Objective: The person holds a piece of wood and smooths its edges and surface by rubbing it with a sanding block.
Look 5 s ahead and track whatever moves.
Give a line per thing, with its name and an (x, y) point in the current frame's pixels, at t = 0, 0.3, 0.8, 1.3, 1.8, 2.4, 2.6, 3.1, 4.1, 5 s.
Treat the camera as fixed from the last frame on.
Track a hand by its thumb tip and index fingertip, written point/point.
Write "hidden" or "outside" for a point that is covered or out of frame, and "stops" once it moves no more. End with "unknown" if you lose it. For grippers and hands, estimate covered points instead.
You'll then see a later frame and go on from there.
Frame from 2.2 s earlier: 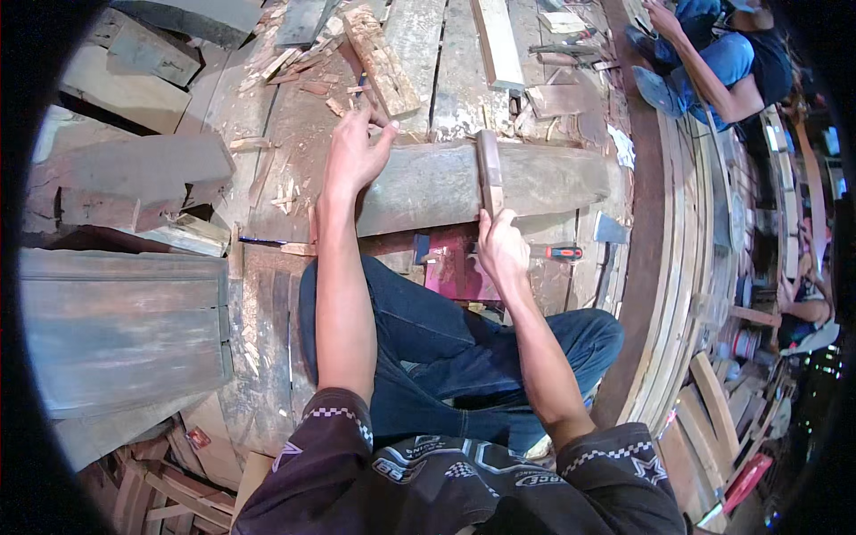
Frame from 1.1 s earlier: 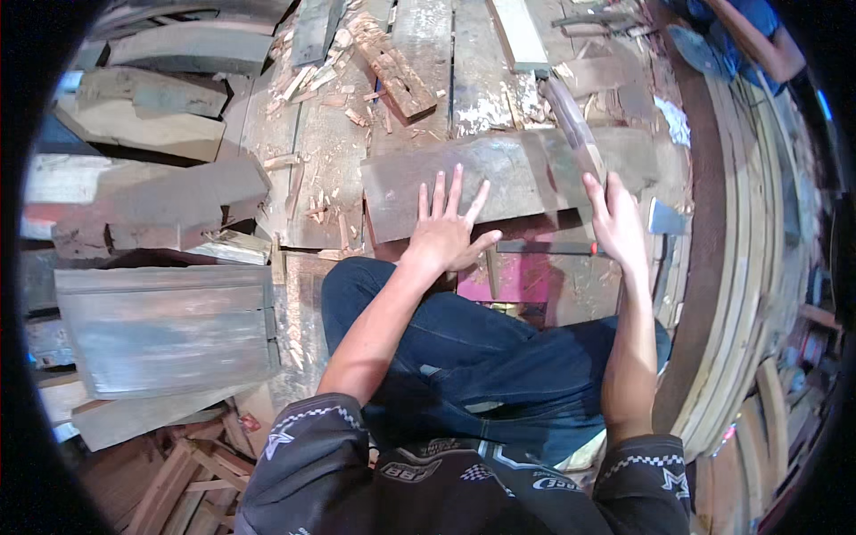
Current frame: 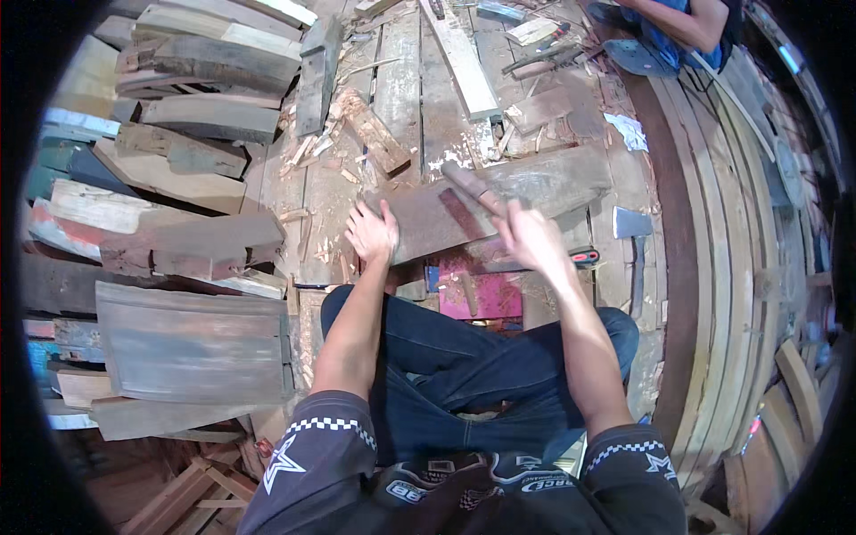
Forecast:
wooden-handled sanding block: (479, 193) (437, 234) (495, 227) (482, 239) (563, 202) (572, 197) (565, 226) (562, 232) (591, 220) (587, 209)
right hand: (499, 217)/(513, 214) (457, 262)/(473, 254) (502, 262)/(521, 258) (503, 265)/(523, 260) (554, 237)/(570, 244) (572, 236)/(589, 232) (580, 256)/(595, 241) (579, 264)/(591, 248) (599, 257)/(612, 249) (591, 238)/(603, 237)

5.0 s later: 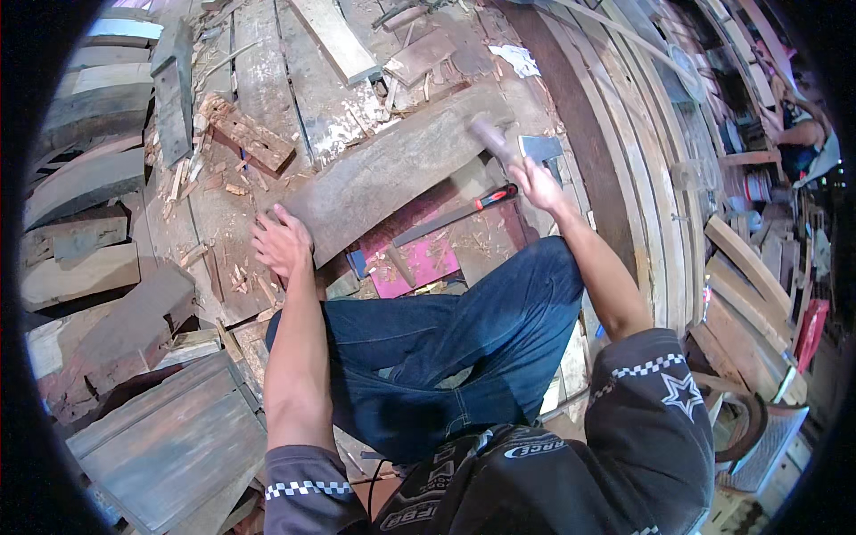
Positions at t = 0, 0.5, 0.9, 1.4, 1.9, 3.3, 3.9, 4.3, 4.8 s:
wooden-handled sanding block: (498, 144) (489, 164) (516, 133) (500, 154) (516, 133) (506, 132) (482, 145) (517, 126) (474, 143)
right hand: (509, 172)/(520, 168) (510, 192)/(511, 179) (525, 162)/(535, 162) (512, 181)/(513, 170) (521, 165)/(529, 168) (516, 161)/(528, 161) (507, 170)/(517, 166) (525, 152)/(535, 155) (496, 166)/(506, 161)

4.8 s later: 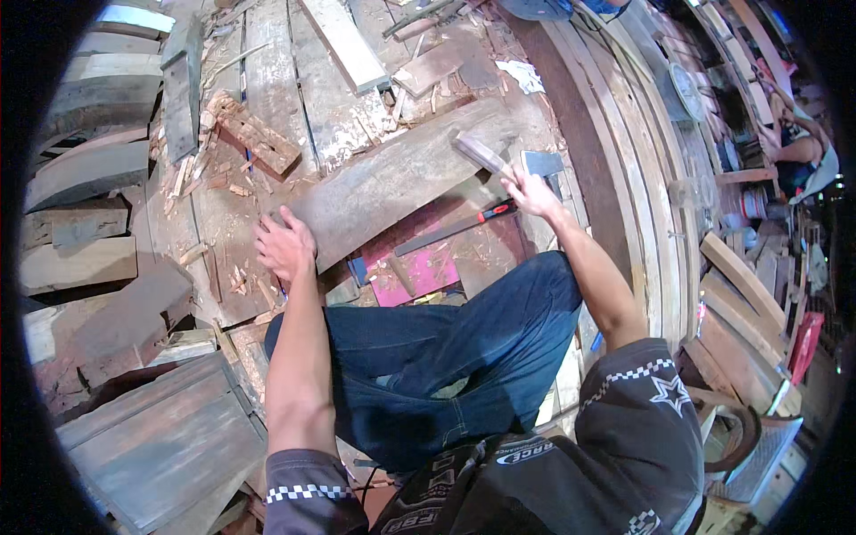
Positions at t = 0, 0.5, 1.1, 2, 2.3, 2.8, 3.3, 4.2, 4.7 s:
wooden-handled sanding block: (483, 155) (516, 125) (501, 131) (467, 135) (494, 112) (454, 129) (511, 103) (491, 120) (515, 112)
right hand: (503, 179)/(513, 174) (520, 150)/(531, 154) (512, 155)/(524, 155) (486, 161)/(493, 144) (509, 133)/(510, 125) (485, 139)/(477, 125) (524, 121)/(522, 113) (517, 140)/(513, 122) (529, 129)/(528, 114)

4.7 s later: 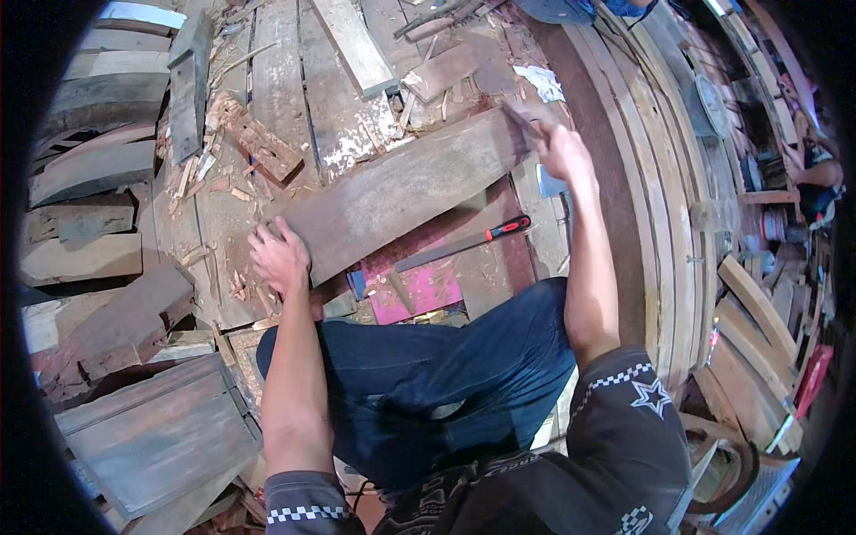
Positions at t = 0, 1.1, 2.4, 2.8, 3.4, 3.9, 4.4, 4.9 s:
wooden-handled sanding block: (524, 124) (510, 128) (488, 129) (475, 136) (491, 121) (475, 129) (508, 130) (477, 126)
left hand: (279, 219)/(260, 226) (281, 219)/(262, 226) (278, 219)/(259, 228) (279, 219)/(260, 228) (280, 218)/(261, 225) (282, 219)/(265, 225) (290, 216)/(274, 223) (295, 212)/(279, 218)
right hand: (538, 143)/(539, 127) (530, 149)/(527, 133) (510, 149)/(518, 145) (496, 157)/(508, 151) (504, 148)/(519, 147) (490, 153)/(503, 153) (514, 150)/(525, 143) (485, 147)/(496, 137)

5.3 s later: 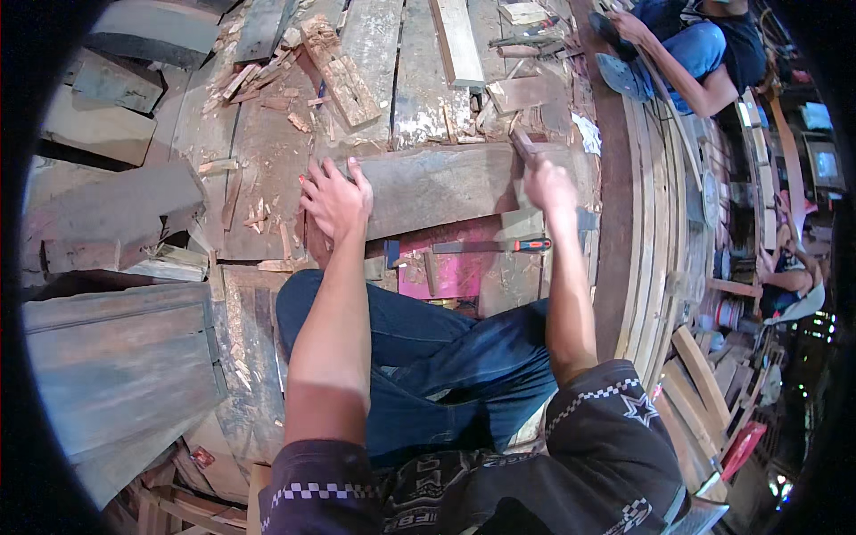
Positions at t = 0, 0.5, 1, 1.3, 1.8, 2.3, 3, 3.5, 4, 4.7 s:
wooden-handled sanding block: (526, 148) (486, 154) (472, 153) (450, 161) (483, 151) (534, 151) (424, 157) (457, 160) (443, 164) (424, 165)
right hand: (530, 170)/(536, 158) (494, 188)/(502, 167) (500, 174)/(491, 153) (473, 188)/(472, 163) (505, 170)/(498, 151) (540, 170)/(542, 154) (448, 183)/(444, 159) (474, 187)/(472, 157) (457, 205)/(460, 177) (453, 196)/(451, 167)

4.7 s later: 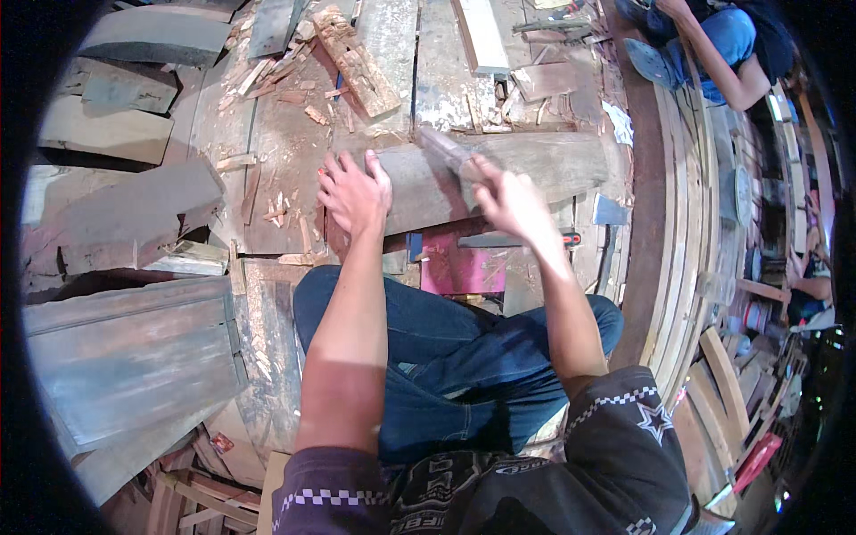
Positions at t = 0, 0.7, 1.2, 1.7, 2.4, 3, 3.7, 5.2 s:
wooden-handled sanding block: (452, 155) (470, 149) (454, 159) (444, 159) (421, 149) (474, 186) (515, 183) (566, 191)
curved gray wooden plank: (471, 178) (474, 177) (472, 177) (475, 177) (473, 177) (475, 178) (476, 175) (490, 173)
right hand: (482, 188)/(480, 157) (490, 181)/(490, 142) (482, 198)/(479, 160) (465, 203)/(468, 165) (454, 204)/(452, 164) (487, 233)/(505, 232) (501, 223)/(516, 226) (543, 231)/(559, 229)

